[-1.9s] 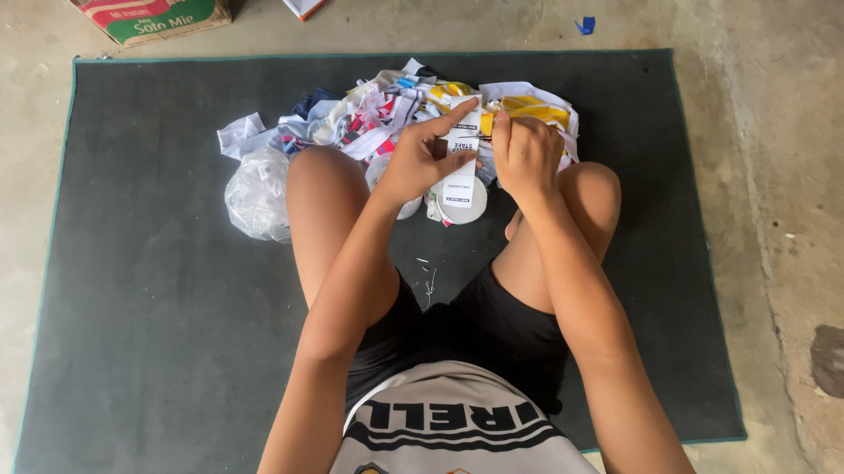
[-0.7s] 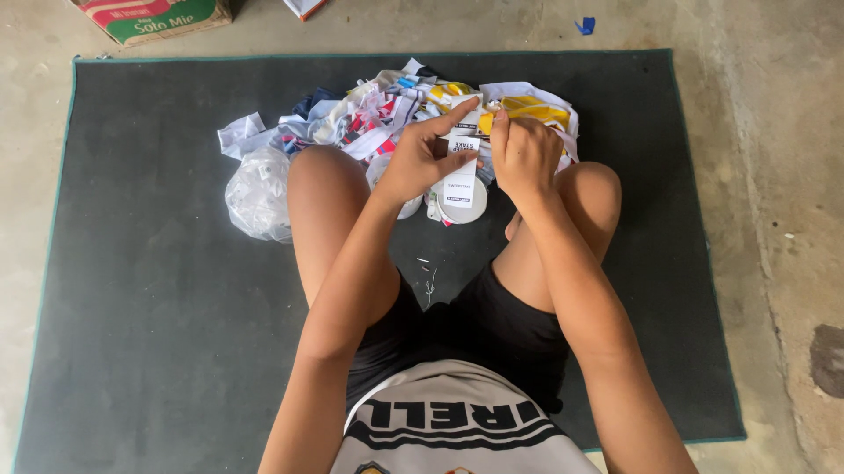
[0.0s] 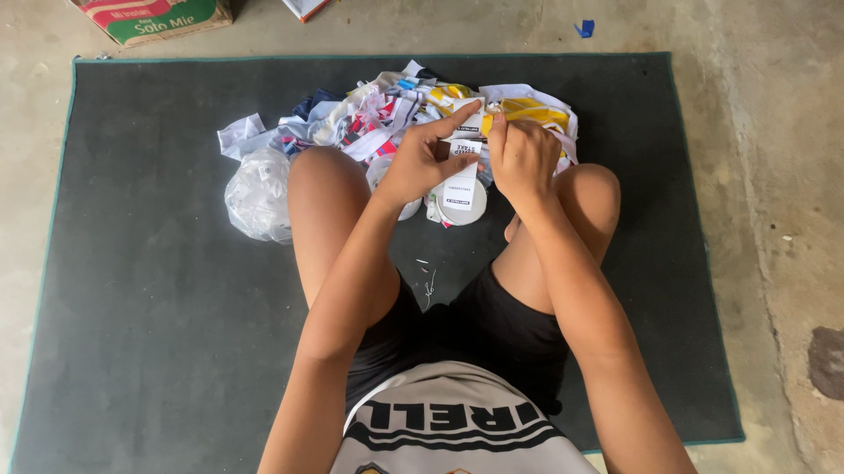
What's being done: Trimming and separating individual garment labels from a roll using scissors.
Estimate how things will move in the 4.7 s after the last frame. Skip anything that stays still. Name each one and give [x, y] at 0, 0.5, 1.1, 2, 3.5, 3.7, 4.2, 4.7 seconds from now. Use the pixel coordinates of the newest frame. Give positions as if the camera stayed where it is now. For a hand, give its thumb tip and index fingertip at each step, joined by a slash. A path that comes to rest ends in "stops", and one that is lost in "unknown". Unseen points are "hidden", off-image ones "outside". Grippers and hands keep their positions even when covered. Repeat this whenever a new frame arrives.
small red and green thread snips: [487, 140] [491, 140] [518, 111] [558, 106] [525, 128] [508, 138] [494, 148] [493, 159]
white printed label ribbon: [468, 120] [467, 117] [479, 133] [506, 133] [485, 142] [468, 130] [453, 126] [457, 136]
white printed garment label: [460, 175] [461, 173] [461, 186] [397, 184] hidden hidden hidden hidden
left hand: [477, 161]/[477, 108] [475, 159]/[474, 100] [476, 167]/[479, 105] [397, 186]/[395, 183] [439, 128]/[432, 65] [469, 147]/[475, 90] [459, 128]/[451, 81] [459, 138]/[453, 87]
right hand: [499, 113]/[502, 144] [506, 109]/[505, 141] [487, 121]/[497, 125] [528, 110]/[540, 119] [500, 129]/[510, 137] [479, 136]/[493, 145] [465, 156]/[484, 167] [465, 169]/[477, 172]

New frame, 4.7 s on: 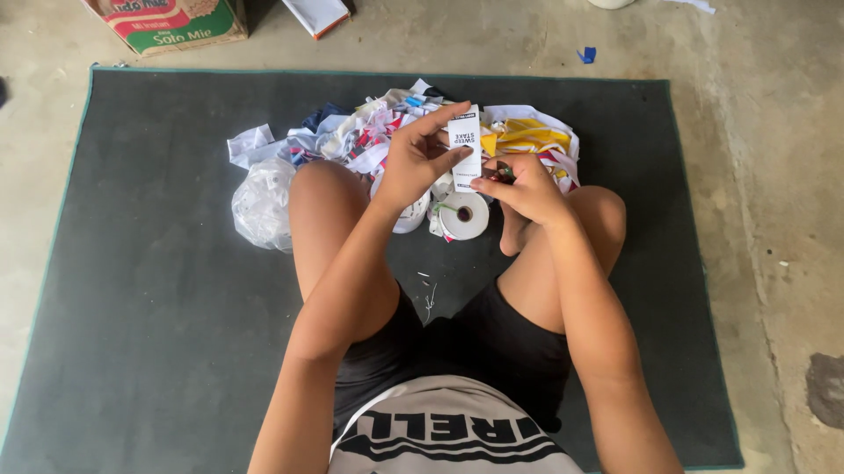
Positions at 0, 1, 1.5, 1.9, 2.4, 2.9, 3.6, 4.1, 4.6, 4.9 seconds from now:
small red and green thread snips: [500, 172] [533, 148] [537, 163] [512, 174] [510, 166] [506, 182] [510, 166] [513, 168] [500, 170] [499, 170]
white printed label ribbon: [466, 149] [487, 156] [495, 152] [482, 156] [474, 145] [485, 168] [468, 148] [478, 155] stops
white printed garment label: hidden hidden hidden hidden [469, 179] [476, 204] [469, 192] [473, 204] stops
left hand: [468, 151]/[465, 103] [468, 137]/[442, 108] [482, 151]/[482, 108] [479, 167]/[471, 107] [470, 178]/[463, 118] [485, 187]/[498, 155] [475, 181]/[479, 127] [481, 190]/[493, 132] [483, 194]/[503, 146] [483, 193]/[499, 140]
right hand: [472, 182]/[484, 184] [500, 154]/[506, 150] [503, 159]/[507, 153] [483, 179]/[496, 185] [480, 170]/[488, 173] [480, 194]/[501, 198] [528, 144]/[510, 175] [531, 142]/[521, 166] [514, 142]/[511, 174] [515, 143]/[513, 174]

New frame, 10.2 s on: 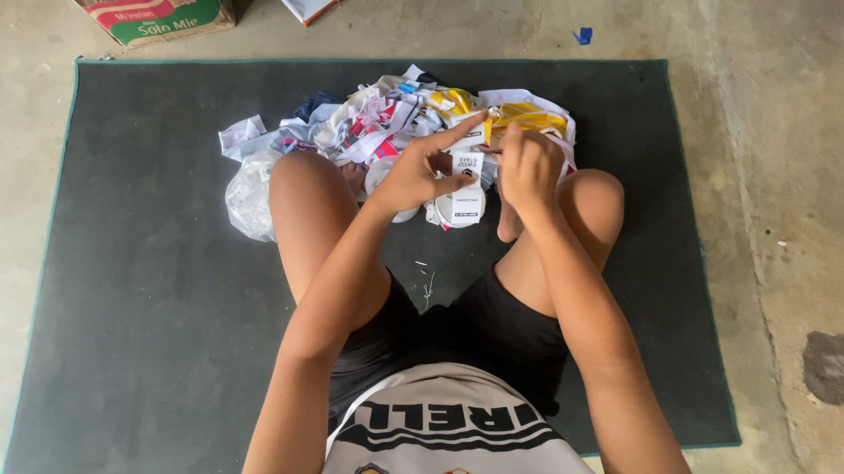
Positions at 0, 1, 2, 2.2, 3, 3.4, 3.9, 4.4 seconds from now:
small red and green thread snips: [493, 151] [552, 102] [563, 108] [558, 123] [559, 131] [542, 119] [516, 125] [496, 153]
white printed label ribbon: [471, 133] [497, 119] [504, 127] [495, 131] [487, 134] [487, 135] [475, 111] [462, 125]
white printed garment label: [467, 188] [461, 163] hidden hidden hidden hidden hidden hidden
left hand: [473, 181]/[484, 113] [463, 162]/[455, 103] [399, 137]/[391, 138] [383, 178]/[382, 183] [386, 176]/[374, 161] [444, 101]/[446, 102] [465, 121]/[466, 94] [455, 134]/[439, 73]
right hand: [511, 125]/[504, 155] [518, 92]/[522, 100] [531, 98]/[534, 108] [525, 109]/[533, 119] [519, 126]/[523, 127] [509, 112]/[510, 115] [484, 128]/[485, 129] [463, 162]/[471, 163]

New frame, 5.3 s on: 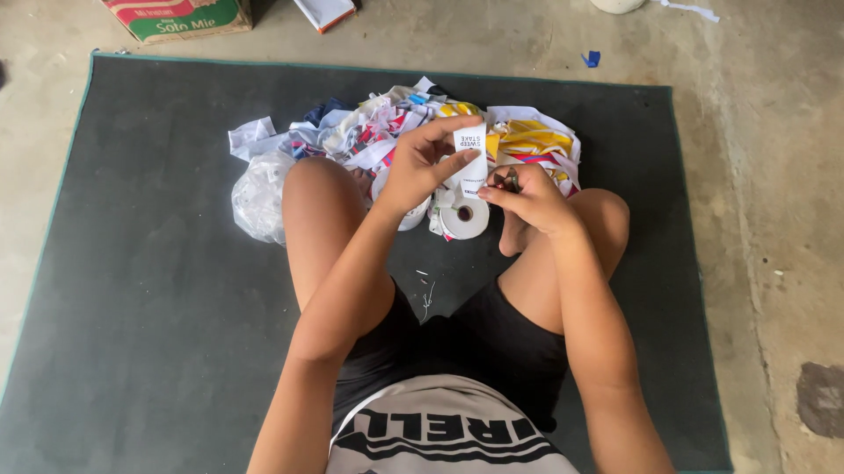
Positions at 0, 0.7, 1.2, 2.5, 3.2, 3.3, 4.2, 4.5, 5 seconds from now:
small red and green thread snips: [506, 182] [504, 182] [512, 180] [519, 174] [520, 156] [518, 158] [506, 161] stops
white printed label ribbon: [471, 157] [466, 161] [473, 154] [471, 145] [474, 166] [476, 166] [477, 180] stops
left hand: [474, 154]/[476, 115] [470, 143]/[475, 109] [463, 120]/[477, 97] [469, 143]/[475, 96] [475, 157]/[495, 109] [478, 163]/[500, 112] [480, 182]/[505, 142] [478, 179]/[504, 139] [473, 179]/[496, 143]
right hand: [477, 193]/[484, 190] [480, 193]/[489, 194] [487, 189]/[498, 193] [488, 179]/[500, 183] [508, 160]/[519, 160] [505, 161]/[514, 162] [503, 163]/[505, 156] stops

